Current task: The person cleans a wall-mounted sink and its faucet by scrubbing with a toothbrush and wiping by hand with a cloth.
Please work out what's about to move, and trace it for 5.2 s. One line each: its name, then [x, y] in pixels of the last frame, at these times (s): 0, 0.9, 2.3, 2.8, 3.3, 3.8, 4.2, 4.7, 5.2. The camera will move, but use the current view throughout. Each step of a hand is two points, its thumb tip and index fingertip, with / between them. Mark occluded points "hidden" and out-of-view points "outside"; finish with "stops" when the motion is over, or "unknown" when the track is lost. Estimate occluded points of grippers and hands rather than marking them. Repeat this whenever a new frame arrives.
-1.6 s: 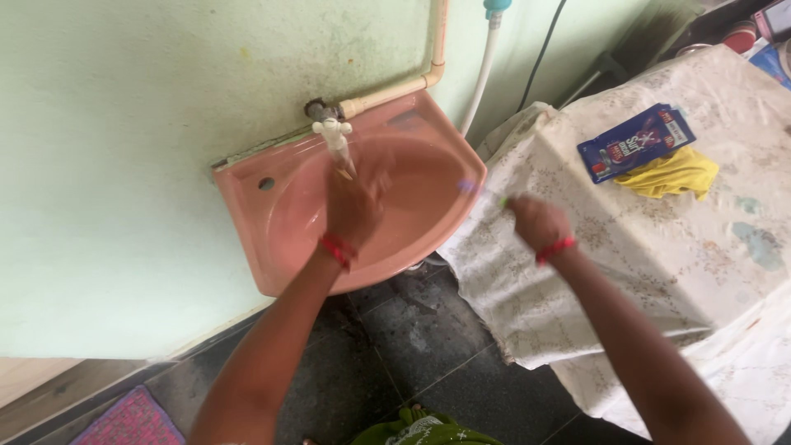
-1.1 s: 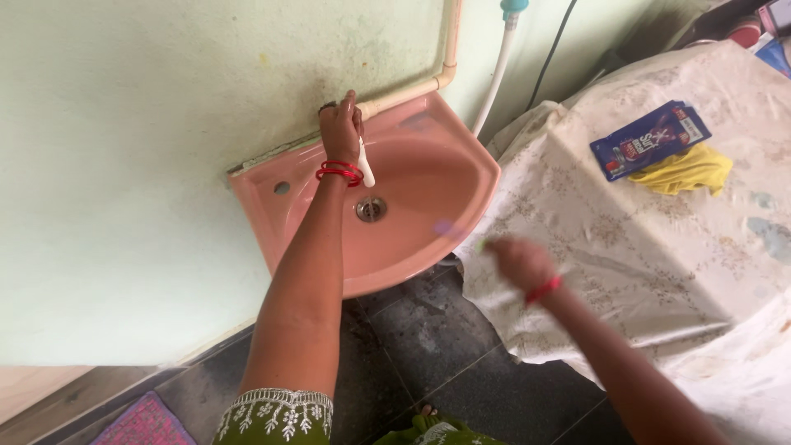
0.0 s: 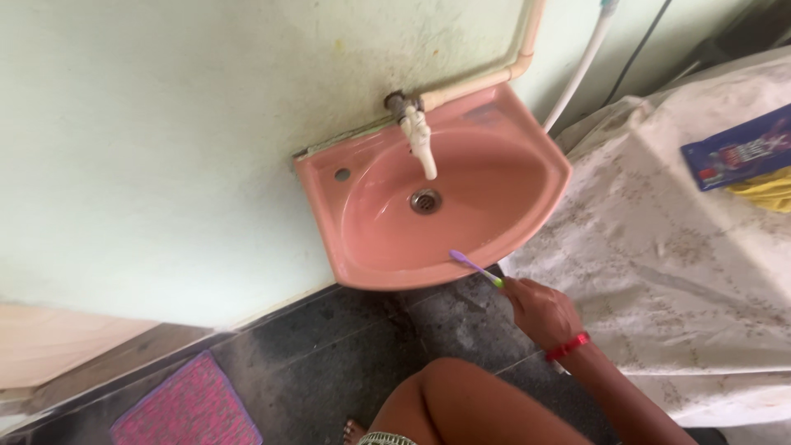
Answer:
purple and green toothbrush: [484, 273] [575, 211] [469, 283] [423, 285] [408, 288] [383, 232] [378, 214] [389, 202] [401, 171]
left hand: [573, 300]/[558, 295] [392, 241]/[386, 218] [348, 217]/[339, 191] [349, 216]/[329, 189] [342, 207]/[320, 189] [342, 207]/[321, 189] [341, 203]/[318, 188] [341, 187]/[318, 182] [339, 180]/[319, 179]
right hand: [522, 289]/[513, 283] [592, 225]/[587, 226] [480, 300]/[481, 297] [451, 304]/[447, 298] [419, 299]/[423, 300] [398, 244]/[401, 244] [391, 223]/[391, 224] [413, 213]/[414, 212] [418, 192]/[417, 190]

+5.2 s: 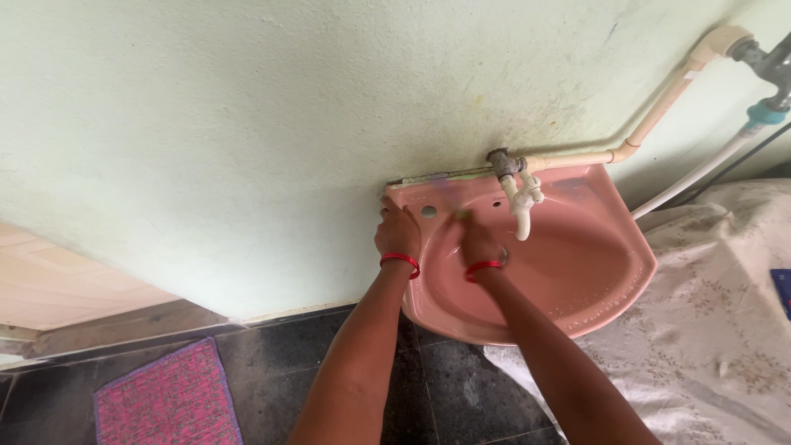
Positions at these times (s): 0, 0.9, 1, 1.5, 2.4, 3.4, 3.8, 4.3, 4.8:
purple and green toothbrush: [457, 206] [491, 223] [468, 237] [453, 274] [489, 212] [525, 327] [529, 340] [645, 325] [618, 249]
left hand: [406, 205]/[385, 199] [405, 203]/[386, 200] [406, 204]/[387, 202] [422, 255]/[399, 239] [404, 202]/[382, 202] [402, 196]/[377, 196] [421, 237]/[403, 202] [547, 349]/[542, 321] [474, 319]/[471, 305]
right hand: [470, 231]/[469, 229] [491, 246]/[487, 246] [472, 258]/[469, 256] [468, 290]/[473, 291] [518, 219]/[517, 216] [565, 322]/[538, 318] [562, 354]/[546, 341] [657, 351]/[639, 335] [638, 254]/[632, 254]

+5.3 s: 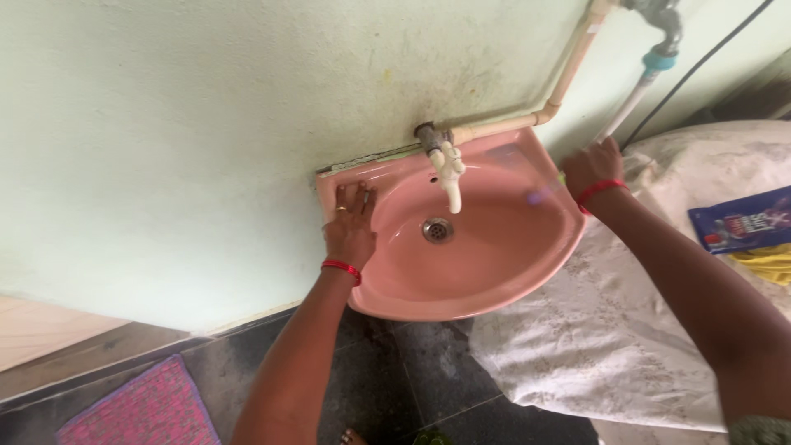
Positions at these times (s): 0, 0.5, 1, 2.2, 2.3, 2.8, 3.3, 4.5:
purple and green toothbrush: [555, 184] [552, 186] [562, 203] [519, 286] [565, 223] [501, 179] [540, 175] [539, 232]
left hand: [373, 230]/[373, 186] [375, 224]/[366, 179] [368, 222]/[369, 177] stops
right hand: [563, 169]/[569, 172] [565, 171]/[565, 175] [576, 179]/[569, 178] [554, 263]/[556, 256] [567, 248]/[572, 243] [539, 179]/[545, 179] [555, 201]/[557, 199] [537, 257]/[525, 253]

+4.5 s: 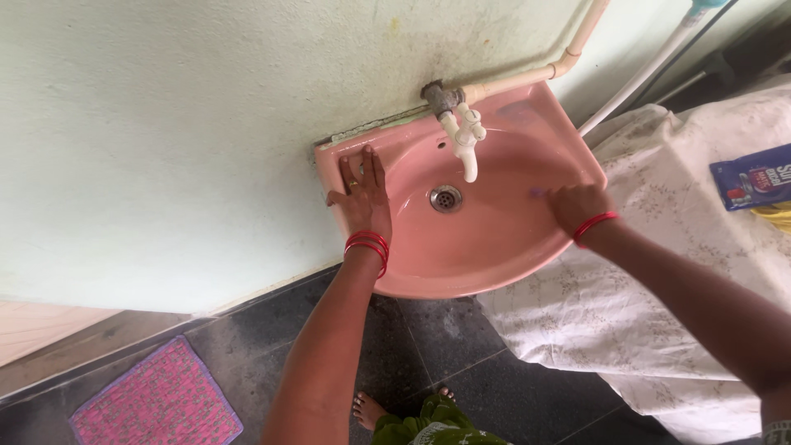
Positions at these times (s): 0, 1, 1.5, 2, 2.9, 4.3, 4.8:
purple and green toothbrush: [548, 194] [524, 239] [504, 222] [485, 219] [455, 255] [512, 220] [503, 225]
left hand: [369, 198]/[369, 150] [374, 199]/[373, 152] [376, 202]/[378, 152] [381, 192]/[385, 157] stops
right hand: [547, 220]/[534, 216] [544, 234]/[535, 237] [523, 225]/[519, 220] [518, 227]/[504, 222] [483, 256]/[473, 254] [519, 237]/[511, 229] [524, 227]/[514, 225]

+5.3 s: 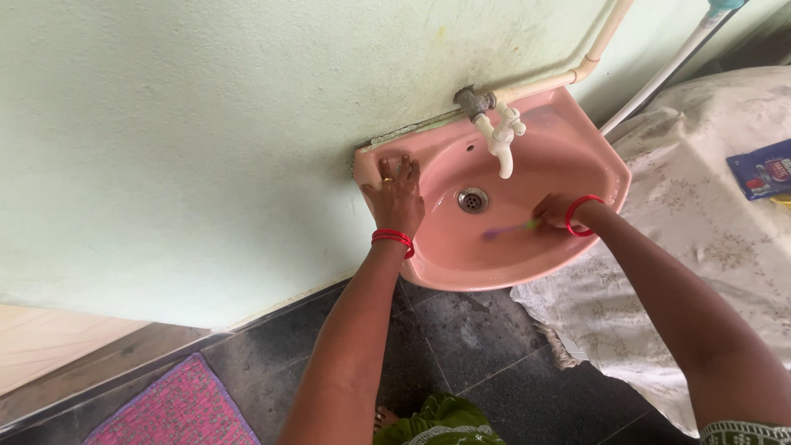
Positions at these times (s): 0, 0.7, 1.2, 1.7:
purple and green toothbrush: [518, 227] [488, 234] [465, 227] [462, 183]
right hand: [543, 219]/[537, 222] [512, 231]/[506, 233] [489, 227]/[490, 228] [492, 173]/[490, 176]

